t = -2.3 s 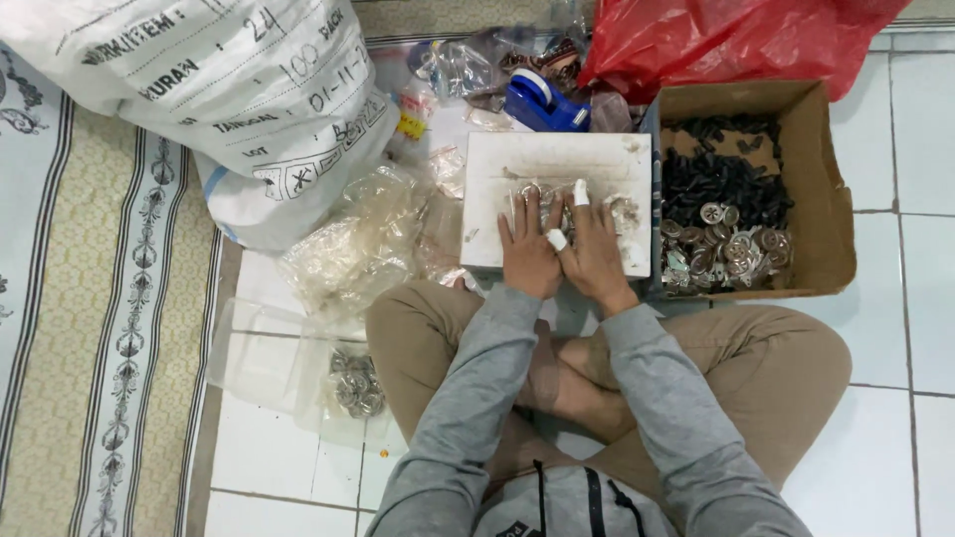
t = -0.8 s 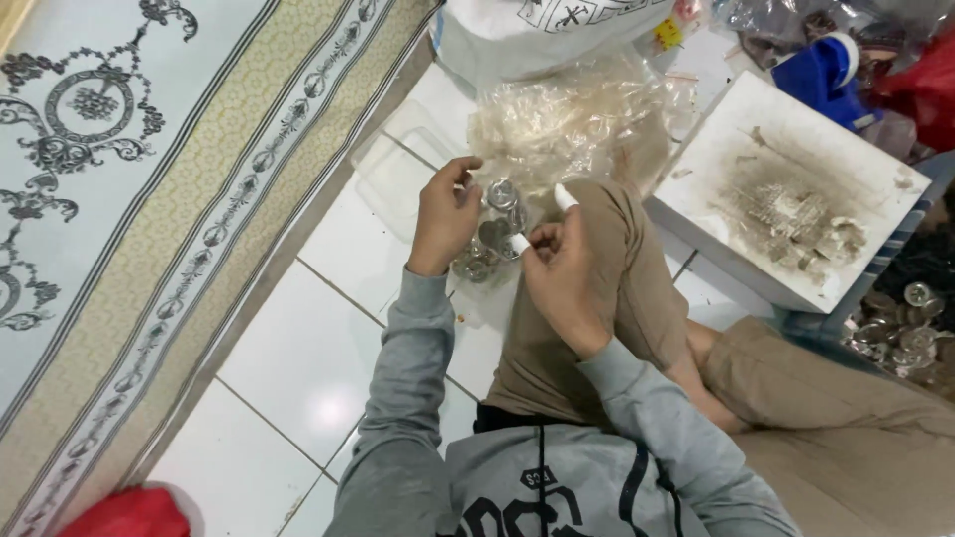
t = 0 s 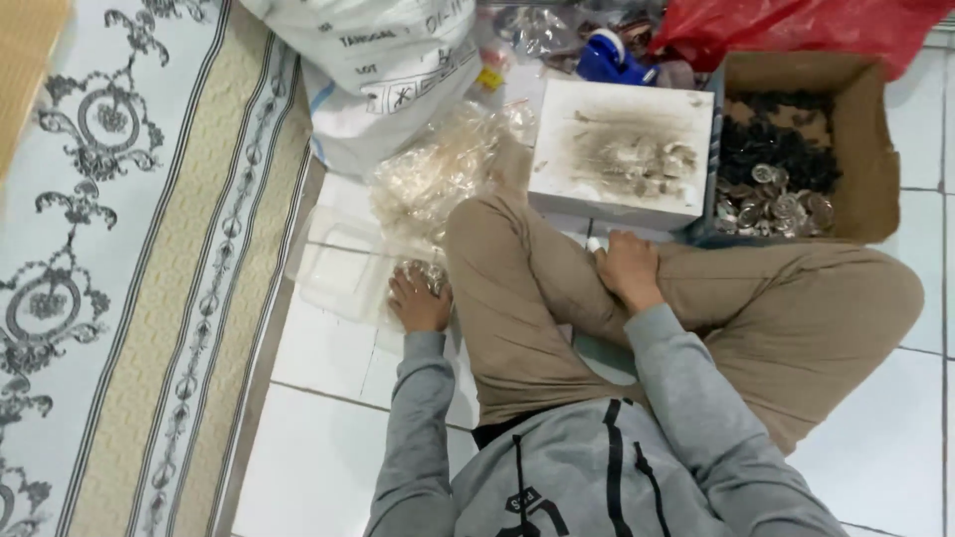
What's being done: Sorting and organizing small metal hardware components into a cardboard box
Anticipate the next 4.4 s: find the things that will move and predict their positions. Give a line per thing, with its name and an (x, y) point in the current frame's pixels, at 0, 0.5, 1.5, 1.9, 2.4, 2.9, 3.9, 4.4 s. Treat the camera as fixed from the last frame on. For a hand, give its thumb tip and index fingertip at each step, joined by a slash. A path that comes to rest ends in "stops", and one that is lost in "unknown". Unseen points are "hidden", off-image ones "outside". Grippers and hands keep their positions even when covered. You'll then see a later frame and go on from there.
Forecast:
clear plastic packet of metal discs: (419, 279) (401, 282) (428, 287) stops
first handful of silver metal discs: hidden hidden hidden hidden hidden (779, 200) (640, 158) (639, 154)
left hand: (449, 286)/(411, 269) (435, 277)/(408, 264) (431, 254)/(406, 244) (727, 176)/(734, 160) (748, 211)/(749, 197) (776, 196)/(777, 191) (634, 147)/(633, 138) (743, 174)/(749, 160)
right hand: (598, 248)/(611, 245) (681, 268)/(713, 282) (697, 242)/(693, 223) (805, 214)/(808, 199) (771, 211)/(789, 214) (790, 200)/(809, 193) (659, 167)/(662, 160) (797, 185)/(806, 178)

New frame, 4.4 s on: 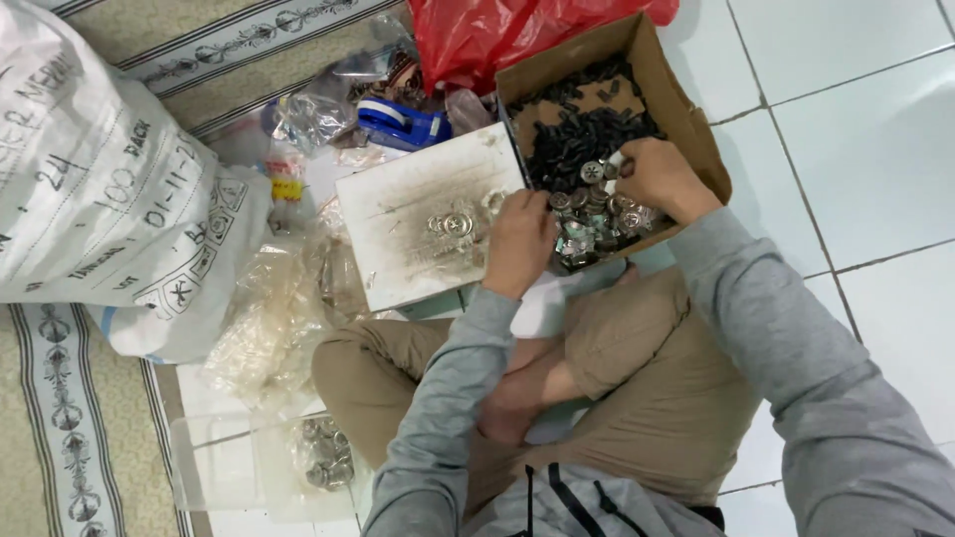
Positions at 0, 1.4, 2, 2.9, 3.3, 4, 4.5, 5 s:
second handful of silver metal discs: hidden (596, 187) (586, 173) (451, 202) (451, 208) hidden hidden hidden
left hand: (550, 216)/(548, 200) (592, 206)/(591, 177) (586, 178)/(588, 164) (441, 197)/(425, 182) (427, 205)/(418, 189) (490, 196)/(483, 182) (579, 192)/(581, 194) (577, 192)/(578, 193)
right hand: (616, 184)/(622, 170) (615, 192)/(603, 159) (595, 173)/(602, 146) (482, 197)/(478, 192) (477, 209)/(465, 197) (576, 166)/(580, 147) (618, 196)/(607, 184) (616, 194)/(609, 184)

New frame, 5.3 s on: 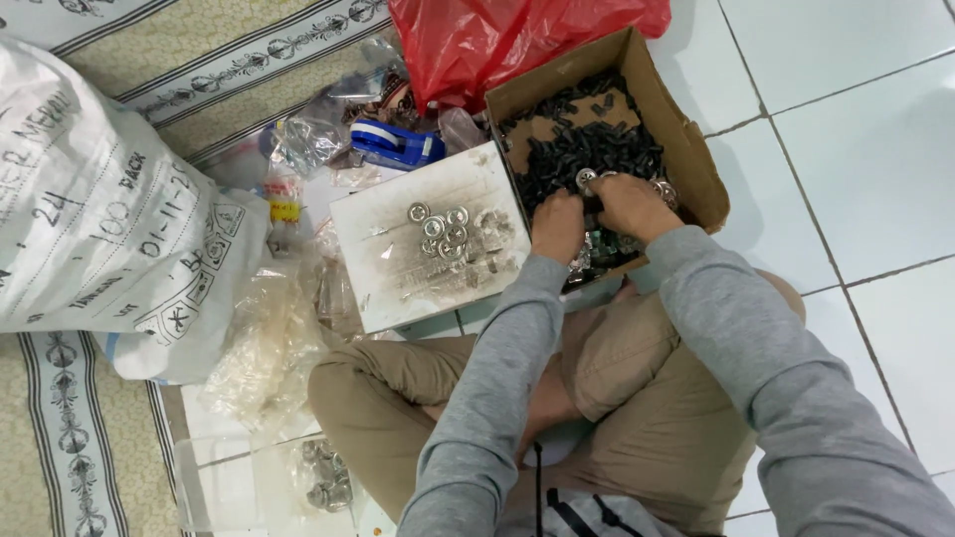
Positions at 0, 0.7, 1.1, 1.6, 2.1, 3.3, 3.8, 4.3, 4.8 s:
third handful of silver metal discs: hidden (590, 192) (600, 191) (559, 183) (438, 227) hidden hidden hidden hidden
left hand: (570, 213)/(572, 213) (576, 208)/(578, 209) (588, 212)/(588, 203) (547, 203)/(544, 183) (428, 244)/(421, 233) (393, 260)/(364, 239) (460, 243)/(429, 210) (443, 237)/(421, 216) (586, 173)/(568, 153)
right hand: (604, 211)/(594, 196) (599, 208)/(597, 179) (608, 197)/(610, 171) (564, 193)/(564, 156) (469, 225)/(471, 215) (562, 202)/(562, 176) (497, 292)/(491, 269) (504, 299)/(496, 276) (500, 294)/(500, 287)

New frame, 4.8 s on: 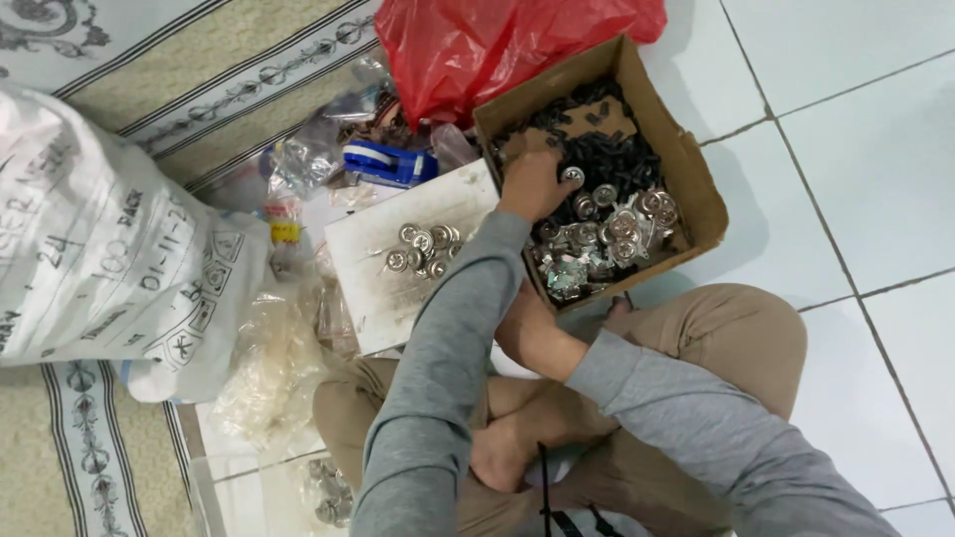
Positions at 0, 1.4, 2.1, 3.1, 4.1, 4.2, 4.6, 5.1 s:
clear plastic bag: hidden hidden (262, 353) (226, 379) (412, 340) (404, 343) (367, 319) (329, 291)
left hand: (577, 186)/(558, 165) (419, 278)/(385, 256) (286, 359)/(261, 349) (217, 424)/(217, 402) (361, 427)/(353, 387) (354, 413)/(348, 389) (399, 370)/(389, 362) (373, 307)/(370, 305)
right hand: (493, 311)/(493, 303) (465, 314)/(448, 269) (472, 278)/(463, 253) (467, 284)/(459, 258) (464, 278)/(466, 254) (453, 274)/(453, 254) (422, 348)/(414, 336) (455, 261)/(467, 252)

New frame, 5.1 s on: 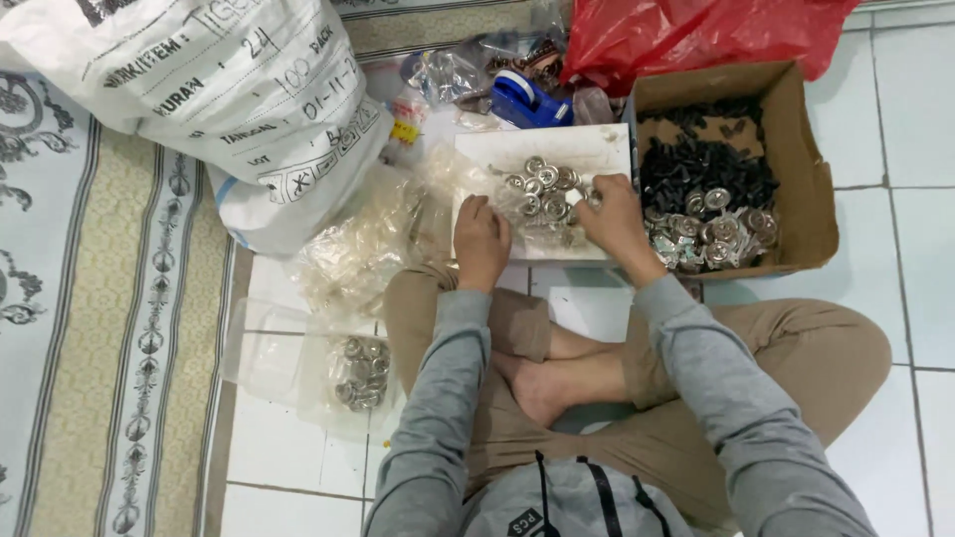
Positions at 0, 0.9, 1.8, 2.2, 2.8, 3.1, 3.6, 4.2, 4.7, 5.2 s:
clear plastic bag: (466, 185) (449, 178) (445, 174) (453, 169) (448, 178) stops
left hand: (497, 214)/(494, 213) (495, 195)/(496, 189) (493, 191)/(491, 172) (507, 198)/(509, 186) (505, 196)/(505, 187) (514, 198)/(512, 189) (490, 194)/(491, 190) (513, 204)/(508, 193) stops
right hand: (581, 204)/(593, 201) (560, 185)/(565, 177) (549, 188)/(553, 171) (529, 210)/(542, 178) (567, 180)/(574, 173) (539, 203)/(543, 196) (533, 192)/(538, 179) (557, 213)/(559, 176) (566, 203)/(569, 179) (556, 196)/(561, 180)

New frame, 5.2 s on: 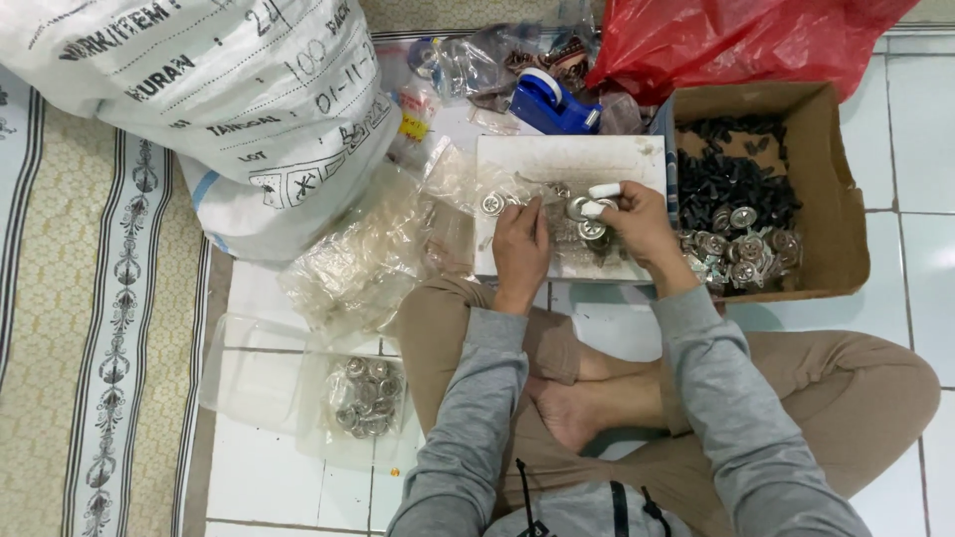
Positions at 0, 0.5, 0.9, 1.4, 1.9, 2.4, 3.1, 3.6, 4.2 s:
clear plastic bag: (473, 185) (471, 186) (466, 188) (472, 180) (495, 177) (495, 178) (495, 176) (497, 177) (488, 179)
left hand: (543, 215)/(541, 201) (545, 209)/(545, 198) (530, 208)/(523, 192) (540, 225)/(533, 200) (555, 228)/(546, 202) (552, 225)/(547, 209) (555, 227)/(555, 211) (566, 230)/(553, 202) (556, 224)/(555, 211)
right hand: (591, 210)/(597, 193) (548, 213)/(553, 184) (580, 194)/(583, 188) (583, 216)/(574, 207) (608, 240)/(615, 207) (603, 230)/(611, 218) (560, 225)/(560, 207) (602, 229)/(593, 201) (563, 211)/(587, 189)

